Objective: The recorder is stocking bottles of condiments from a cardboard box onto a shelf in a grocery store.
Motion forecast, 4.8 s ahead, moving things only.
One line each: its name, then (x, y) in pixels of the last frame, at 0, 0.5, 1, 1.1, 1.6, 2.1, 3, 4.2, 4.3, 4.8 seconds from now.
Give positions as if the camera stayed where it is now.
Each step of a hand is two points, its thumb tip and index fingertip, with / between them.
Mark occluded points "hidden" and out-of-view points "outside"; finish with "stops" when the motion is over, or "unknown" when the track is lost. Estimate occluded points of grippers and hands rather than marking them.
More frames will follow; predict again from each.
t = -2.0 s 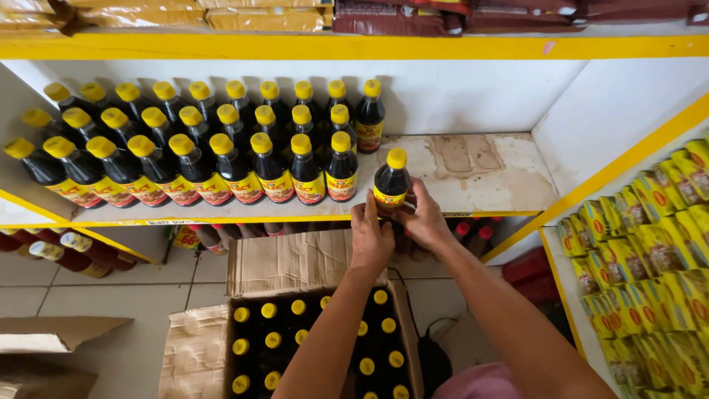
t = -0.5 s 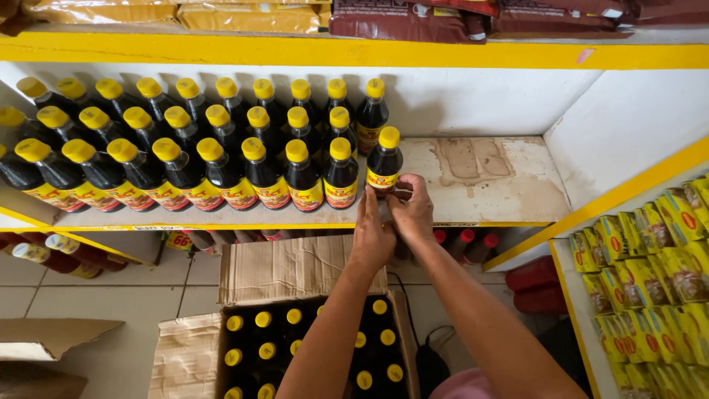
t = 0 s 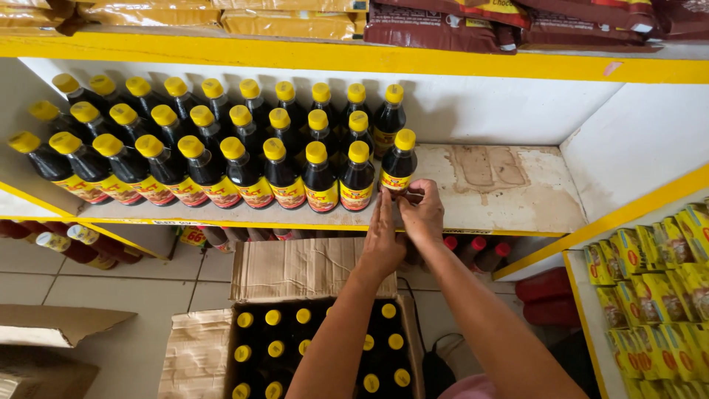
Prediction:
dark sauce bottle with yellow cap: (398, 164) (396, 162) (394, 155) (394, 152) stops
left hand: (399, 232)/(383, 190) (395, 236)/(387, 193) (403, 217)/(388, 183) (407, 213)/(389, 180) (403, 212)/(385, 177) (400, 255)/(400, 229) outside outside outside outside
right hand: (401, 197)/(413, 186) (399, 193)/(411, 186) (401, 185)/(408, 175) (403, 182)/(407, 172) (403, 181)/(404, 167) (402, 191)/(414, 176) (353, 372)/(355, 356) outside/(262, 395) outside outside

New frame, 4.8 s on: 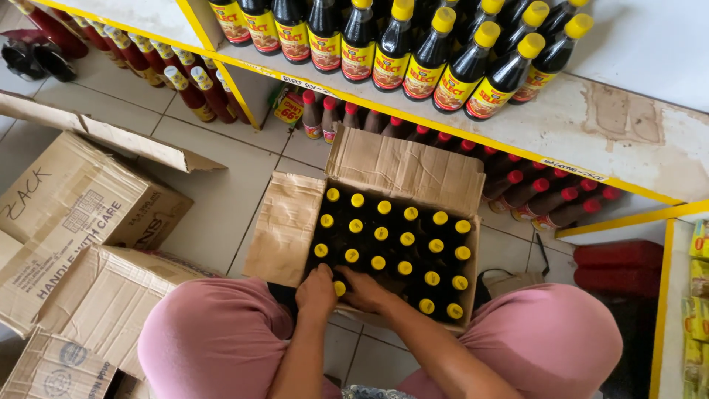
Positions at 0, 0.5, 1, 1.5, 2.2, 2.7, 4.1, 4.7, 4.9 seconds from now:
dark sauce bottle with yellow cap: (340, 289) (365, 286) (386, 259) (417, 233) (530, 147) (554, 108) (537, 99) (537, 91) (538, 89)
left hand: (327, 277)/(326, 274) (342, 299)/(344, 275) (393, 288)/(375, 262) (420, 260)/(404, 234) (499, 192)/(492, 169) (524, 170)/(517, 125) (530, 156)/(513, 111) (525, 148)/(511, 103) (528, 145)/(514, 101)
right hand: (338, 295)/(335, 267) (360, 295)/(367, 268) (389, 270)/(398, 251) (416, 265)/(429, 222) (510, 191)/(535, 149) (526, 149)/(551, 109) (523, 131)/(555, 109) (524, 121)/(544, 104) (525, 121)/(548, 103)

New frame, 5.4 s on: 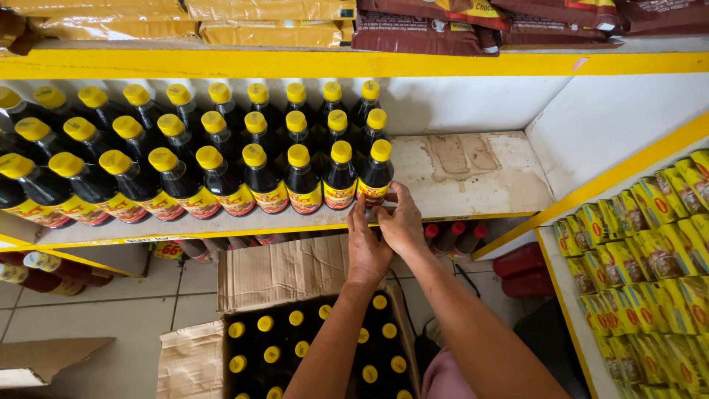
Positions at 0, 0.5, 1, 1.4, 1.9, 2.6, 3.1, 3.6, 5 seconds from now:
left hand: (389, 232)/(359, 195) (397, 235)/(360, 195) (400, 240)/(365, 197) (371, 253)/(363, 218) (324, 355)/(322, 337) outside outside outside/(352, 397) outside
right hand: (377, 208)/(390, 183) (376, 207)/(390, 179) (382, 210)/(388, 176) (380, 211)/(402, 180) (383, 257)/(393, 230) (383, 350)/(378, 318) outside/(376, 392) (385, 398)/(382, 394) outside/(334, 385)

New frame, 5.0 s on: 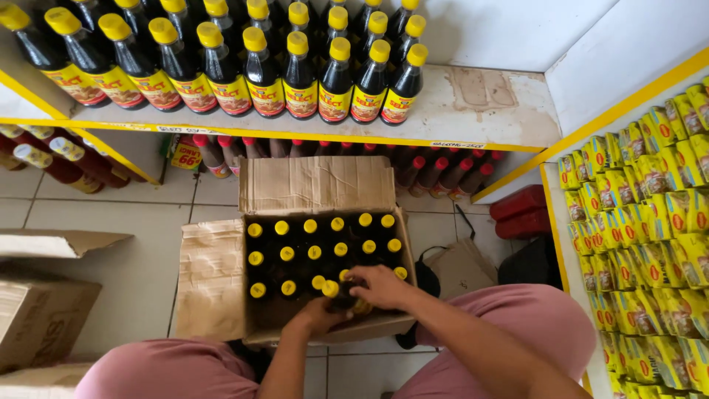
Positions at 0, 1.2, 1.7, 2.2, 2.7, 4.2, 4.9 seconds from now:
dark sauce bottle with yellow cap: (347, 297) (331, 247) (353, 211) (452, 132) (468, 78) (425, 47) (422, 45)
left hand: (351, 317)/(346, 302) (350, 279)/(337, 253) (366, 244)/(348, 219) (438, 171)/(426, 133) (462, 128)/(447, 95) (450, 74)/(417, 68) (446, 69)/(415, 61)
right hand: (353, 294)/(345, 278) (357, 275)/(341, 225) (372, 248)/(364, 199) (435, 172)/(447, 133) (449, 111)/(473, 87) (421, 75)/(433, 50) (425, 69)/(432, 60)

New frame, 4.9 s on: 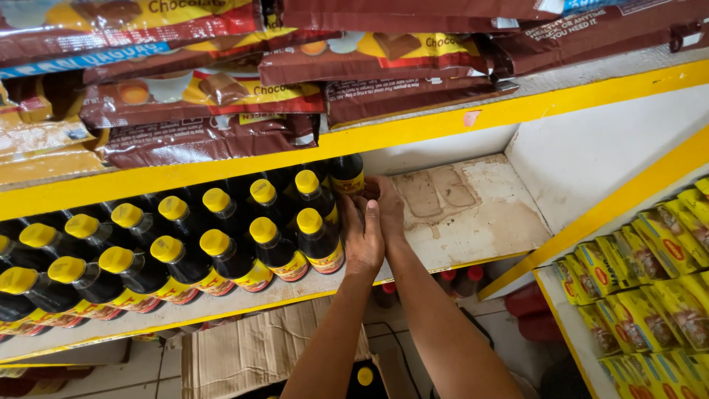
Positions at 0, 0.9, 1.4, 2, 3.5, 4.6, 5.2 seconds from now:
left hand: (374, 204)/(345, 191) (384, 212)/(352, 198) (398, 388)/(394, 359) outside outside outside outside
right hand: (359, 195)/(367, 181) (361, 203)/(356, 177) (384, 286)/(386, 281) outside outside outside outside

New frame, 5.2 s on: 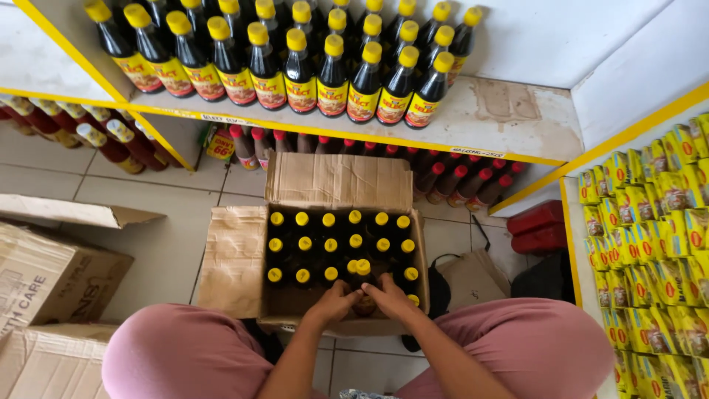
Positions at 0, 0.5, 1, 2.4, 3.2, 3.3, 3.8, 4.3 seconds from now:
dark sauce bottle with yellow cap: (363, 287) (361, 258) (367, 238) (481, 102) (463, 74) (464, 71) (459, 69) (455, 70)
left hand: (363, 290)/(346, 286) (357, 272)/(349, 270) (363, 273)/(354, 250) (465, 150)/(459, 108) (455, 130)/(446, 99) stops
right hand: (364, 285)/(377, 282) (360, 291)/(376, 263) (369, 269)/(382, 238) (463, 131)/(485, 106) (450, 96)/(470, 77) (450, 94)/(471, 73) (450, 99)/(464, 84) (447, 100)/(461, 86)

